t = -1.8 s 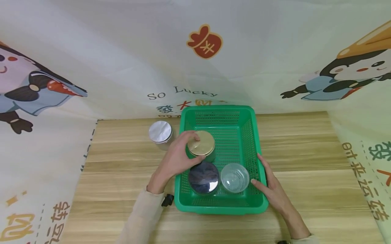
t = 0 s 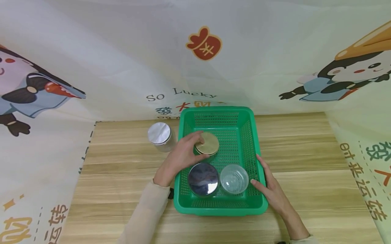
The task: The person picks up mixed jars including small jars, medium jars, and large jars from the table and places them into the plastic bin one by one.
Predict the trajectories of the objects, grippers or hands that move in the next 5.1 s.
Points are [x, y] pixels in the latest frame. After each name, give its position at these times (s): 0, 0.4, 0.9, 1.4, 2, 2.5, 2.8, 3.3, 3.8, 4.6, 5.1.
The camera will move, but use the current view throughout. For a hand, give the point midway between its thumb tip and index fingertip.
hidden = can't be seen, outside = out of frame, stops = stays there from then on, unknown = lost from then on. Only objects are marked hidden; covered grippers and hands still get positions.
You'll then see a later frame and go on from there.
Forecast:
left hand: [200, 149] [199, 148] [202, 147] [202, 145] [201, 141] [196, 138] [190, 133] [180, 129] [171, 128] [163, 128] [163, 130]

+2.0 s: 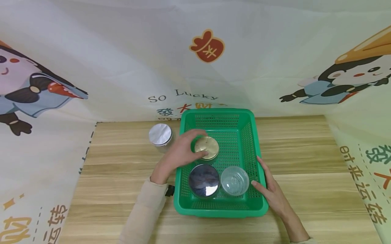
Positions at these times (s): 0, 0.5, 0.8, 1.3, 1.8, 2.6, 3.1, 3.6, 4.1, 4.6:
left hand: [202, 142] [197, 139] [191, 134] [181, 131] [172, 129] [164, 129] stops

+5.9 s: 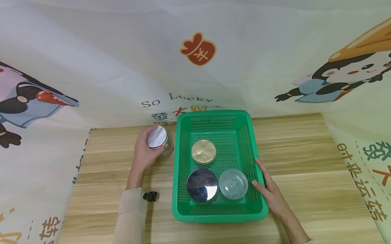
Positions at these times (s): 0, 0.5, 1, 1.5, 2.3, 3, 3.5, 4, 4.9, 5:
clear jar with silver lid: [159, 140] [157, 140] [157, 141] [157, 139] [157, 136] [160, 131] [168, 127] [179, 127] [194, 123] [197, 122]
left hand: [160, 135] [158, 135] [157, 135] [156, 133] [158, 131] [159, 126] [167, 124] [178, 124] [193, 119] [195, 119]

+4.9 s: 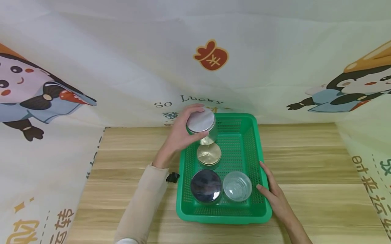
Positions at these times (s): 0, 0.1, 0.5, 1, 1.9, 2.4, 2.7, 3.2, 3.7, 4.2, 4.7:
clear jar with silver lid: [203, 125] [205, 125] [210, 124] [222, 125] [231, 131] [234, 135] [233, 137] [233, 142] stops
left hand: [201, 122] [204, 122] [208, 121] [219, 121] [228, 128] [230, 133] [230, 135] [229, 140] [230, 138] [226, 136] [221, 133]

